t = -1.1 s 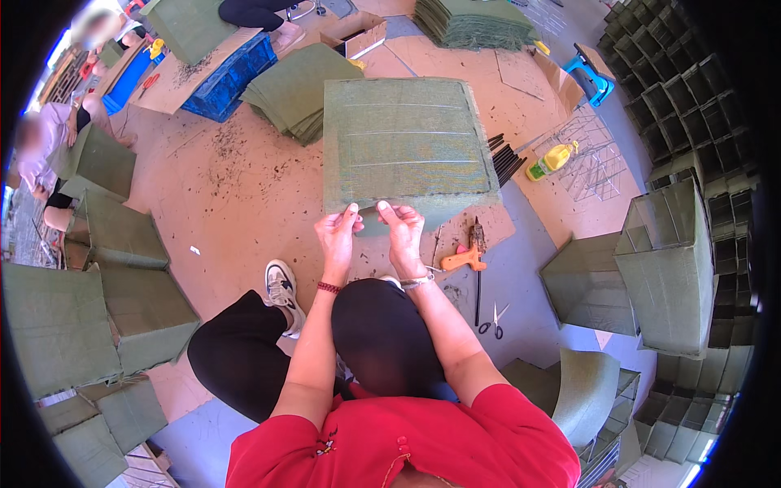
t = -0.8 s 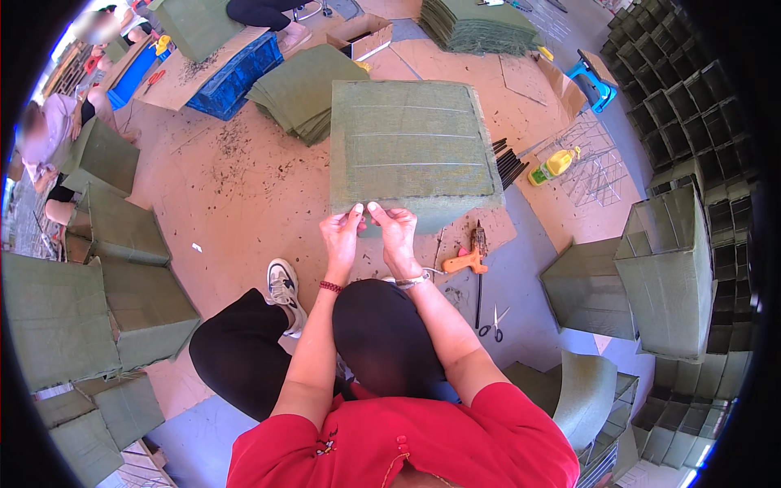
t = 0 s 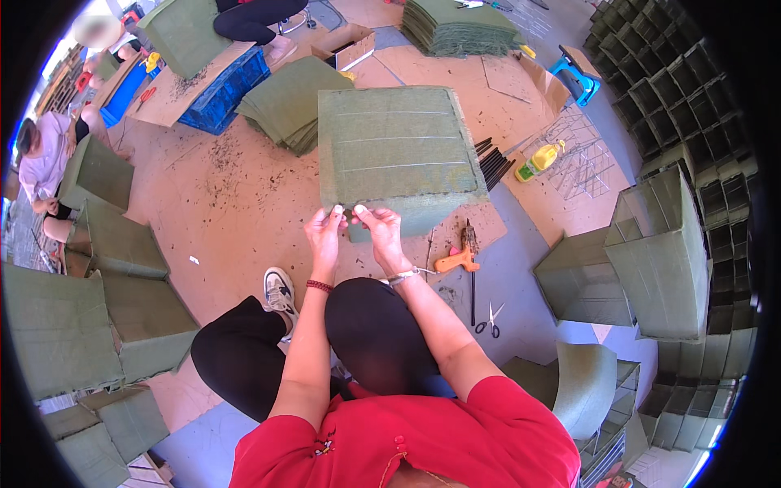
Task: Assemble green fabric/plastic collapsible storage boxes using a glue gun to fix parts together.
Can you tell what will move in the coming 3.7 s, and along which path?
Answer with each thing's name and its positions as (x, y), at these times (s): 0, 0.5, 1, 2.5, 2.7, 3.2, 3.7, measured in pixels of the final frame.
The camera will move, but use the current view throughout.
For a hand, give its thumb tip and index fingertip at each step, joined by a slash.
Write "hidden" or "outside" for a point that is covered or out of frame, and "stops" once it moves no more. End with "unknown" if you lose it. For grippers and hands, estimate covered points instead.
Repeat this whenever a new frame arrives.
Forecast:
green fabric storage box: (398, 154) (397, 156) (382, 169) (371, 175) stops
orange hot glue gun: (464, 254) (464, 254) (464, 254) (491, 155) (481, 150) (500, 179) (487, 143)
left hand: (337, 209)/(341, 211) (303, 111)/(307, 106) (291, 173)/(285, 169) (393, 236)/(390, 205) (392, 236)/(389, 205) unknown
right hand: (358, 210)/(357, 211) (456, 212)/(457, 210) (444, 180)/(447, 168) (481, 188)/(487, 184) (473, 177)/(479, 171) (493, 206)/(503, 197) (482, 175)/(493, 163)

